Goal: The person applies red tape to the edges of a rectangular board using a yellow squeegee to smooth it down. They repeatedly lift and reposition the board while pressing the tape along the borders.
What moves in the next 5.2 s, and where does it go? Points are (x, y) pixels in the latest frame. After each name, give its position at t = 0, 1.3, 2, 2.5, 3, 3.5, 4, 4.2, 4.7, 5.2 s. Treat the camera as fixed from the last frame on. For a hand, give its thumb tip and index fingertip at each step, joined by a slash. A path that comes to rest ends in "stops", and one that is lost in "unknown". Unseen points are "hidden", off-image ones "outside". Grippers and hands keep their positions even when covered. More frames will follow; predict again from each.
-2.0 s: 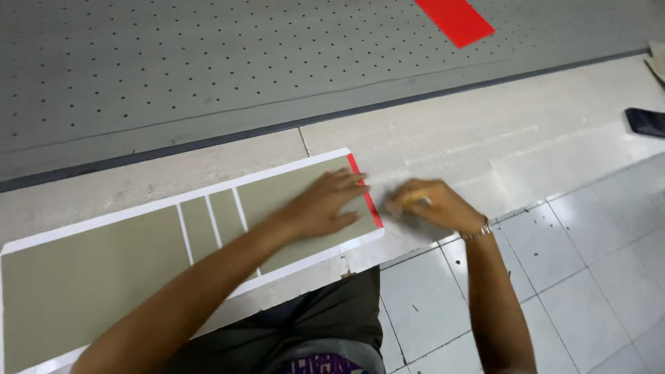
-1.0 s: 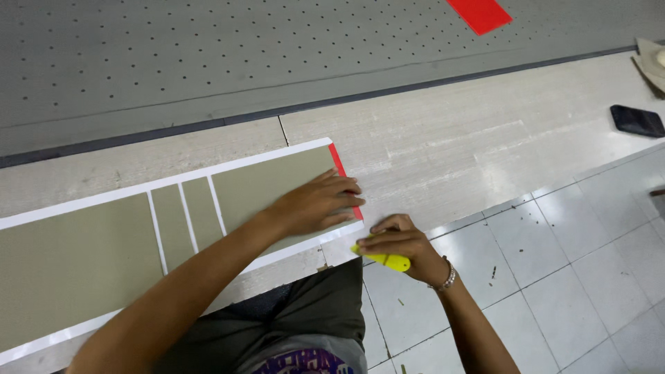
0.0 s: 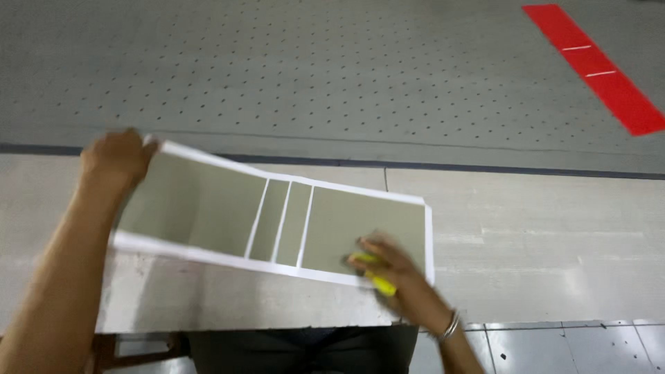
gray board with red paper covering: (275, 220) (273, 270) (305, 242) (309, 222) (309, 222) (309, 222) (309, 222) (309, 222) (309, 222) (296, 216)
yellow squeegee: (374, 274) (459, 341) (474, 247) (481, 258) (460, 204) (482, 254) (450, 191) (448, 191) (460, 198) (418, 222)
left hand: (157, 139)/(135, 157) (371, 302)/(394, 279) (413, 252)/(422, 230) (428, 223)/(437, 218) (424, 192)/(429, 186) (409, 248)/(416, 214) (397, 251)/(407, 216) (398, 251)/(407, 217) (397, 242)/(377, 184) (394, 230)/(372, 201)
right hand: (371, 285)/(351, 258) (454, 332)/(440, 339) (469, 242)/(468, 264) (478, 267)/(473, 252) (458, 211)/(450, 204) (473, 260)/(466, 255) (441, 196)/(451, 198) (443, 197)/(451, 199) (453, 202)/(461, 205) (422, 227)/(413, 221)

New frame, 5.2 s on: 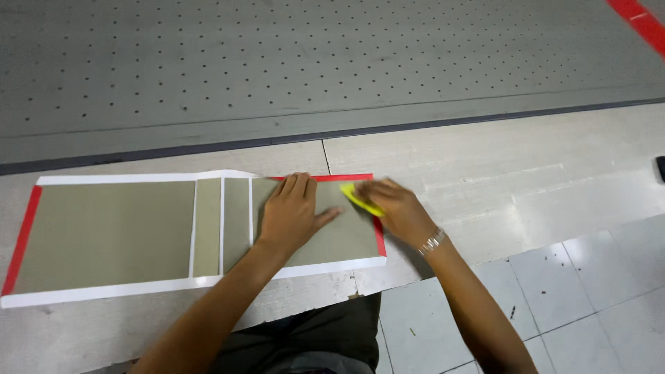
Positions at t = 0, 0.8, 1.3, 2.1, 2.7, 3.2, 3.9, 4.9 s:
gray board with red paper covering: (199, 234) (179, 234) (171, 234) (161, 239) (181, 242) (185, 242) (207, 242) (224, 244)
yellow squeegee: (361, 199) (349, 163) (309, 198) (281, 158) (270, 155) (232, 206) (190, 176) (111, 206)
left hand: (338, 211)/(312, 184) (308, 189)/(307, 186) (266, 204)/(257, 172) (240, 183)/(243, 188) (197, 191)/(200, 191) (192, 194)/(195, 193) (148, 212)/(152, 201) (36, 242)/(50, 223)
right hand: (365, 204)/(355, 198) (359, 172)/(338, 158) (322, 199)/(303, 196) (285, 164)/(273, 164) (278, 170)/(271, 163) (236, 211)/(227, 218) (197, 183)/(187, 180) (121, 209)/(103, 216)

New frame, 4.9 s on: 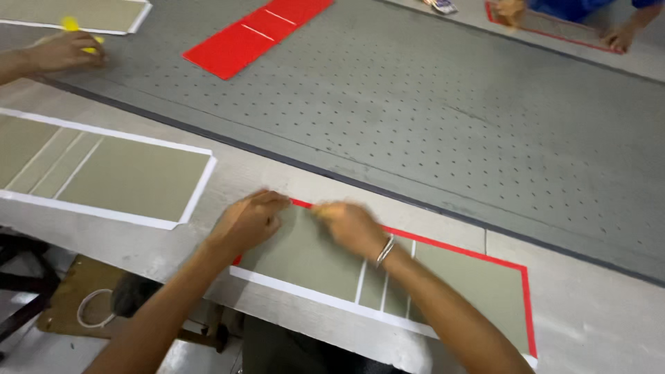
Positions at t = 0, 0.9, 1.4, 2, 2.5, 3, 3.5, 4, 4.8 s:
gray board with red paper covering: (382, 278) (378, 276) (362, 273) (436, 264) (443, 277) (440, 275) (421, 272) (430, 276) (420, 274)
yellow squeegee: (323, 211) (331, 223) (583, 319) (597, 329) outside (614, 304) (606, 325) (556, 289) (551, 271)
left hand: (272, 214)/(283, 205) (257, 209)/(262, 196) (306, 250)/(290, 200) (485, 354)/(509, 294) (558, 330)/(553, 278) (584, 334)/(559, 263) (533, 296)/(526, 286) (534, 288)/(534, 289) (479, 267)/(480, 267)
right hand: (329, 216)/(313, 216) (345, 223)/(320, 223) (594, 333)/(571, 307) (595, 330)/(585, 328) (660, 369)/(654, 373) (601, 301)/(613, 311) (611, 337)/(597, 321) (565, 316)/(553, 296) (552, 277)/(542, 261)

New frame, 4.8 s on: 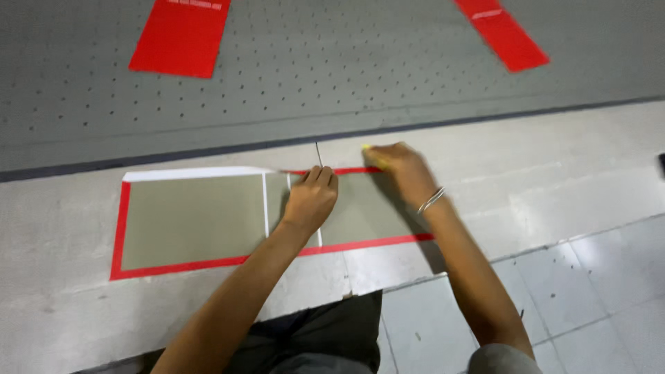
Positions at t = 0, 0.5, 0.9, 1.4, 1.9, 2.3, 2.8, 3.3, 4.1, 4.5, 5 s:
gray board with red paper covering: (275, 216) (270, 217) (270, 211) (261, 216) (244, 233) (242, 223) (226, 232) (231, 240) (252, 252) (238, 239) (247, 231)
yellow squeegee: (375, 157) (356, 171) (334, 180) (336, 156) (288, 195) (271, 199) (251, 192) (224, 185) (231, 161) (332, 170) (446, 170)
left hand: (325, 181)/(328, 180) (323, 176)/(326, 181) (289, 183)/(290, 154) (279, 185)/(283, 186) (260, 179)/(265, 165) (235, 188)/(240, 185) (192, 201)/(186, 170) (182, 205)/(188, 202) (186, 199)/(181, 188) (159, 202)/(158, 187) (129, 206)/(98, 183)
right hand: (377, 162)/(366, 151) (370, 187)/(346, 173) (343, 181)/(331, 181) (344, 162)/(326, 157) (296, 199)/(281, 192) (293, 211)/(266, 197) (262, 190)/(243, 189) (243, 198)/(233, 199) (243, 162)/(221, 165) (342, 168)/(322, 173) (448, 172)/(437, 166)

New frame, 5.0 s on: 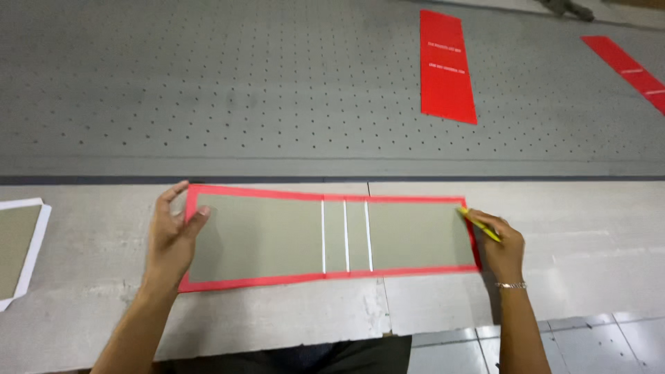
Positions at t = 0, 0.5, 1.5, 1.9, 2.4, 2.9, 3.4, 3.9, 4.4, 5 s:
gray board with red paper covering: (332, 237) (260, 67) (383, 86) stops
gray board with red paper covering: (19, 249) (19, 249) outside (179, 253) (254, 289) (251, 295) (247, 274) stops
yellow squeegee: (479, 224) (485, 229) (355, 276) (289, 299) outside (437, 250) (449, 263) (470, 296) (402, 275) (469, 318)
left hand: (207, 211)/(186, 189) (288, 145)/(286, 122) (45, 288)/(13, 283) (282, 300)/(290, 251) (373, 372)/(396, 312) (396, 317)/(410, 263) (404, 270)/(405, 248) (406, 240)/(416, 232) (402, 234)/(409, 227) (399, 273)/(406, 247)

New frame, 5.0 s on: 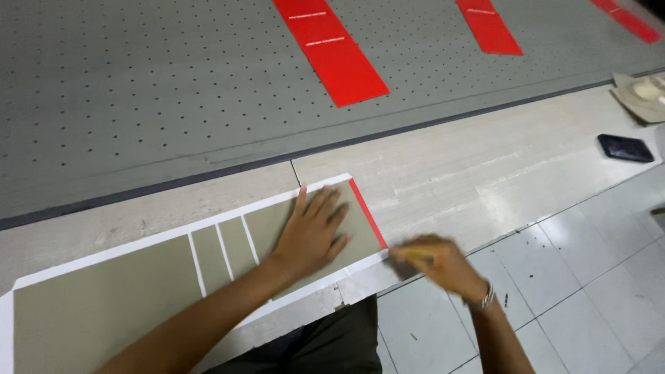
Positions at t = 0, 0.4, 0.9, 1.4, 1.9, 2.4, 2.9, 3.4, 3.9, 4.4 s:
yellow squeegee: (414, 255) (352, 161) (371, 170) (409, 232) (419, 252) (399, 293) (432, 260) (415, 270) (422, 267) (432, 260)
left hand: (346, 233)/(349, 207) (341, 262)/(351, 233) (340, 260)/(350, 232) (342, 260)/(351, 234) (343, 261)/(353, 234) (369, 262)/(390, 255) (370, 262)/(385, 258) (366, 273)/(385, 267) (368, 240)/(378, 228) (378, 225)/(374, 207)
right hand: (400, 258)/(383, 252) (349, 168)/(354, 166) (364, 176)/(370, 177) (398, 241)/(391, 241) (407, 256)/(398, 254) (396, 283)/(383, 276) (416, 257)/(412, 246) (406, 266)/(396, 260) (410, 265)/(400, 260) (411, 258)/(407, 252)

